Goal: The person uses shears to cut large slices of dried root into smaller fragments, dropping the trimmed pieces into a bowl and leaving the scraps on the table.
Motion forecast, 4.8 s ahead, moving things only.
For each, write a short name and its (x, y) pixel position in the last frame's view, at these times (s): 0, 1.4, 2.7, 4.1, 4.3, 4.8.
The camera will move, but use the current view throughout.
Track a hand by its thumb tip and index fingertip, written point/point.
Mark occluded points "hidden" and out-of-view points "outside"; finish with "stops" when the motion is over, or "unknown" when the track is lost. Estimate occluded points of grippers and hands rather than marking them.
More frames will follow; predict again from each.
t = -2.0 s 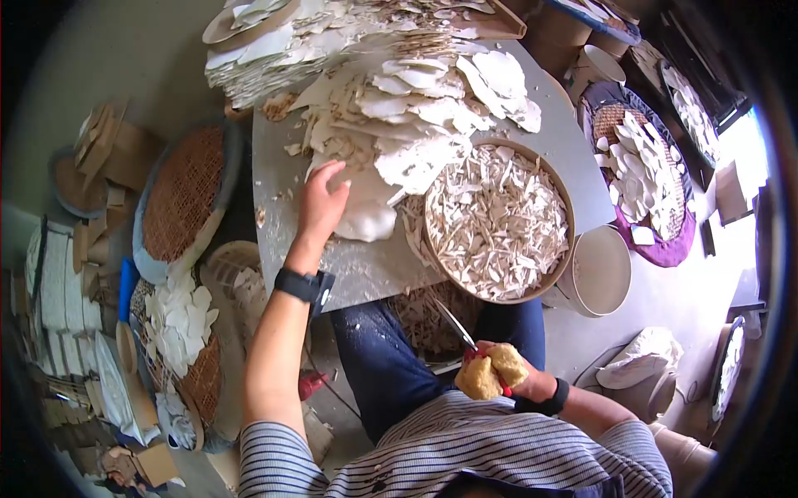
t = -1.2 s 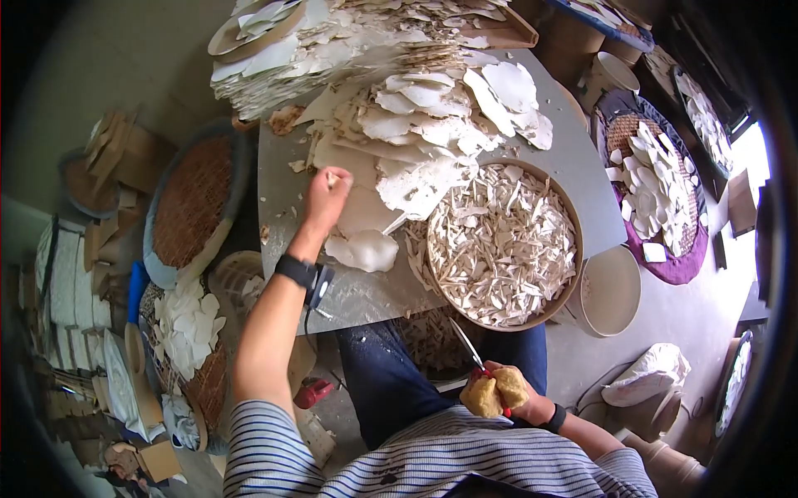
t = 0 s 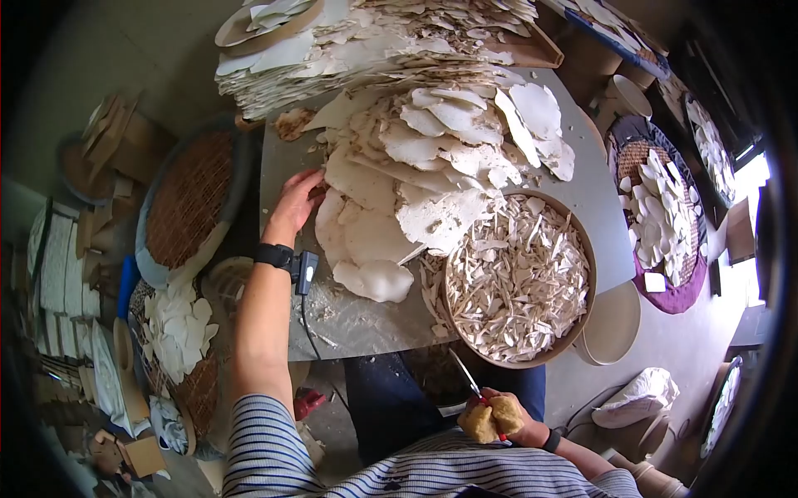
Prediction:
red shears with yellow padded handles: (484, 402) (468, 402) (469, 423) (441, 377) stops
small dried root fragment: hidden (350, 236) (398, 289) (410, 333) (412, 334) (419, 336)
left hand: (320, 172)/(323, 169) (333, 259)/(335, 249) (391, 304)/(377, 294) (403, 343)/(390, 318) (405, 340)/(394, 317) (411, 341)/(403, 318)
right hand: (480, 417)/(477, 409) (464, 416)/(464, 408) (465, 431)/(465, 429) (436, 402)/(428, 386) (437, 403)/(432, 392) (438, 402)/(437, 390)

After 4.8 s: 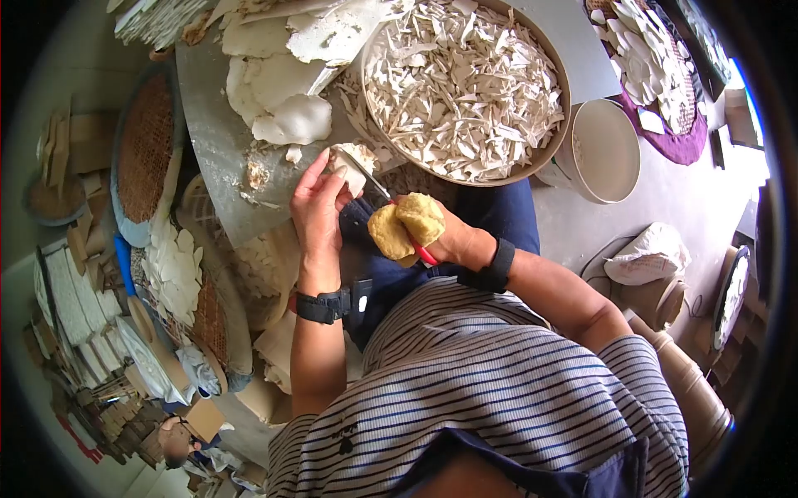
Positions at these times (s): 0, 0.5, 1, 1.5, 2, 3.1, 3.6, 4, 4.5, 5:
red shears with yellow padded handles: (393, 207) (396, 203) (392, 204) (393, 209) (391, 243) (409, 253) (404, 251) (405, 232) (400, 249) (392, 263)
small dried root fragment: (352, 166) (341, 173) (335, 163) (344, 172) (196, 261) hidden hidden hidden hidden hidden
pear-shaped white root slice: (293, 121) (293, 121) (293, 121) (293, 121) (293, 121) hidden (255, 168) (294, 170) (276, 279) hidden
left hand: (340, 173)/(329, 151) (338, 174)/(328, 165) (336, 165)/(315, 159) (340, 173)/(334, 165) (208, 236)/(196, 224) (285, 136)/(257, 127) (251, 202)/(241, 189) (292, 203)/(258, 187) (267, 309)/(262, 304) (253, 325)/(251, 315)
right hand: (394, 242)/(389, 227) (394, 239)/(386, 222) (392, 237)/(384, 222) (391, 244)/(386, 229) (399, 279)/(395, 257) (406, 270)/(410, 264) (409, 278)/(406, 262) (408, 266)/(403, 243) (408, 280)/(392, 254) (423, 308)/(396, 270)

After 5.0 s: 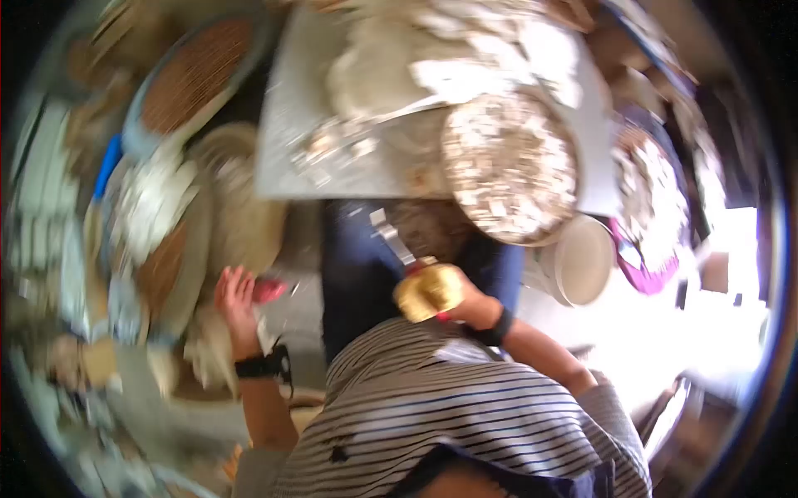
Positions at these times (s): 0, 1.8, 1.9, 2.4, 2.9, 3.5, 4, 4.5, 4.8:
red shears with yellow padded handles: (415, 268) (430, 285) (432, 287) (443, 279) (463, 273) (470, 273) (464, 267) (451, 269) (443, 270)
large round white root slice: hidden hidden hidden hidden (509, 49) (490, 51) (422, 74) (415, 80) (327, 107)
left hand: (231, 279)/(230, 270) (255, 262)/(251, 244) (294, 207)/(284, 185) (430, 206)/(432, 192) (480, 63)/(496, 46) (453, 45)/(469, 36) (362, 79)/(384, 65) (357, 76)/(386, 62) (306, 133)/(305, 125)
right hand: (429, 313)/(412, 277) (425, 305)/(426, 298) (427, 306)/(426, 301) (440, 304)/(438, 288) (459, 279)/(452, 277) (466, 278)/(460, 278) (461, 273)/(456, 275) (447, 288)/(446, 278) (438, 291)/(440, 283)

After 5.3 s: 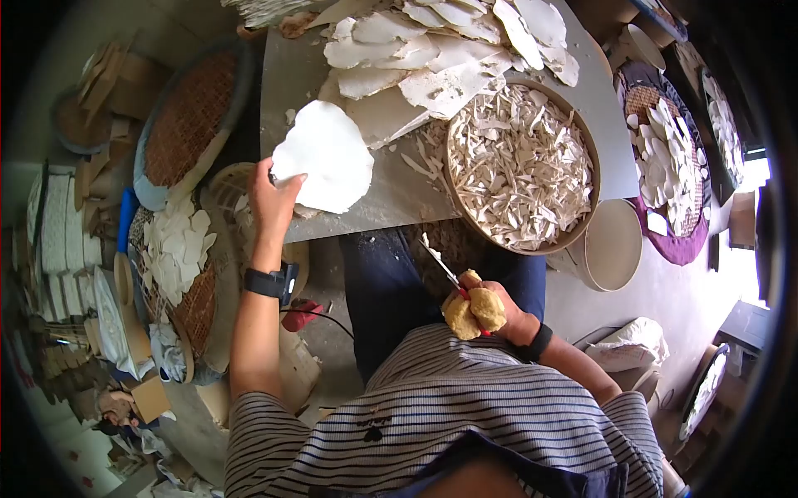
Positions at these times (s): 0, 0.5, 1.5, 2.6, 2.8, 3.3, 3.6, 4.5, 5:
red shears with yellow padded handles: (463, 293) (471, 262) (502, 261) (505, 256) (500, 255) (502, 253) (501, 253) (504, 256) (508, 257)
large round white root slice: (323, 157) (362, 179) (452, 203) (463, 199) (449, 194) (454, 197) (452, 196) (456, 215) (455, 226)
left hand: (298, 176)/(279, 162) (343, 212)/(327, 187) (446, 235)/(415, 200) (444, 228)/(420, 193) (457, 227)/(452, 213) (462, 224)/(446, 202) (461, 228)/(442, 200) (458, 248)/(441, 212) (453, 262)/(440, 223)
right hand: (460, 309)/(462, 305) (463, 278)/(459, 274) (487, 286)/(489, 267) (492, 279)/(492, 267) (487, 279)/(488, 268) (488, 278)/(487, 268) (488, 279)/(490, 265) (490, 279)/(488, 269) (496, 282)/(496, 270)

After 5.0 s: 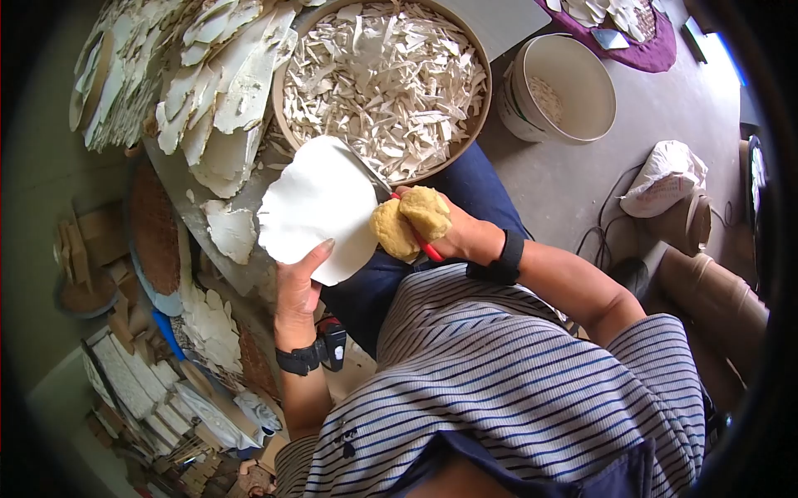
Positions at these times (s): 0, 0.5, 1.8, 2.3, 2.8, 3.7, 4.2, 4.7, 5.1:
red shears with yellow padded handles: (397, 198) (400, 197) (396, 197) (398, 198) (402, 192) (400, 197) (402, 208) (414, 222) (419, 183)
large round white root slice: (318, 209) (325, 214) (291, 179) (294, 175) (316, 185) (324, 214) (310, 218) (307, 226) (388, 281)
left hand: (331, 246)/(308, 213) (328, 253)/(311, 215) (279, 213)/(236, 200) (285, 209)/(235, 192) (302, 218)/(253, 188) (302, 236)/(264, 185) (283, 223)/(263, 197) (281, 229)/(262, 188) (357, 266)/(347, 200)
right hand: (396, 232)/(392, 219) (398, 235)/(387, 206) (394, 226)/(390, 213) (399, 232)/(393, 215) (401, 231)/(394, 213) (402, 238)/(389, 211) (406, 237)/(404, 224) (414, 253)/(407, 234) (439, 249)/(404, 215)

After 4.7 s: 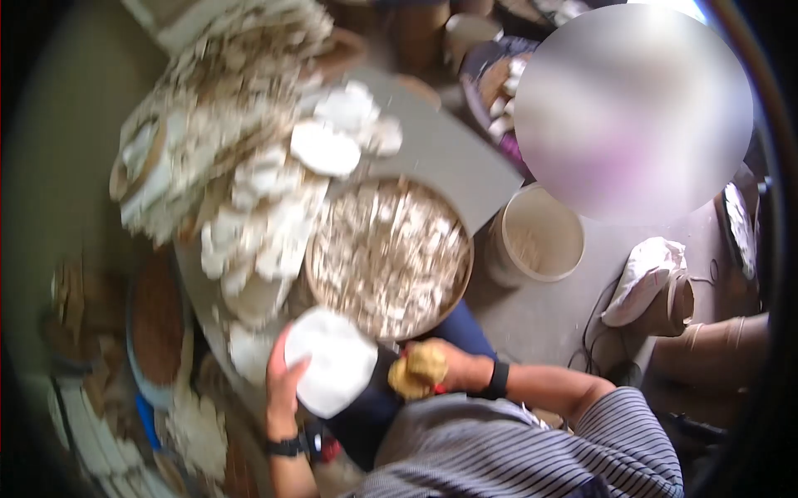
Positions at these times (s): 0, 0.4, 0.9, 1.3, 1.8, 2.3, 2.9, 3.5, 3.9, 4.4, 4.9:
red shears with yellow padded handles: (411, 364) (416, 335) (462, 50) (390, 319) (376, 386) (377, 385) (388, 367) (371, 360) (369, 360) (364, 351) (364, 354)
large round white root slice: (329, 361) (392, 403) outside hidden hidden hidden hidden hidden hidden hidden hidden
jagged white root slice: (251, 352) (251, 352) (251, 352) (251, 352) (251, 352) (244, 351) (276, 354) (321, 349) (323, 347) (320, 348) (308, 351)
left hand: (309, 360)/(295, 327) (369, 392)/(364, 346) (314, 380)/(314, 363) (308, 373)/(306, 354) (267, 370)/(259, 363) (251, 367)/(238, 365) (273, 371)/(260, 355) (319, 368)/(291, 351) (321, 367)/(296, 348) (320, 363)/(296, 346) (305, 363)/(279, 347)
right hand: (411, 386)/(405, 372) (430, 381)/(405, 358) (452, 56)/(435, 61) (429, 359)/(390, 333) (393, 411)/(377, 392) (390, 411)/(381, 396) (395, 398)/(382, 370) (378, 384)/(369, 375) (373, 383)/(364, 373) (366, 377)/(361, 367) (366, 377)/(361, 368)

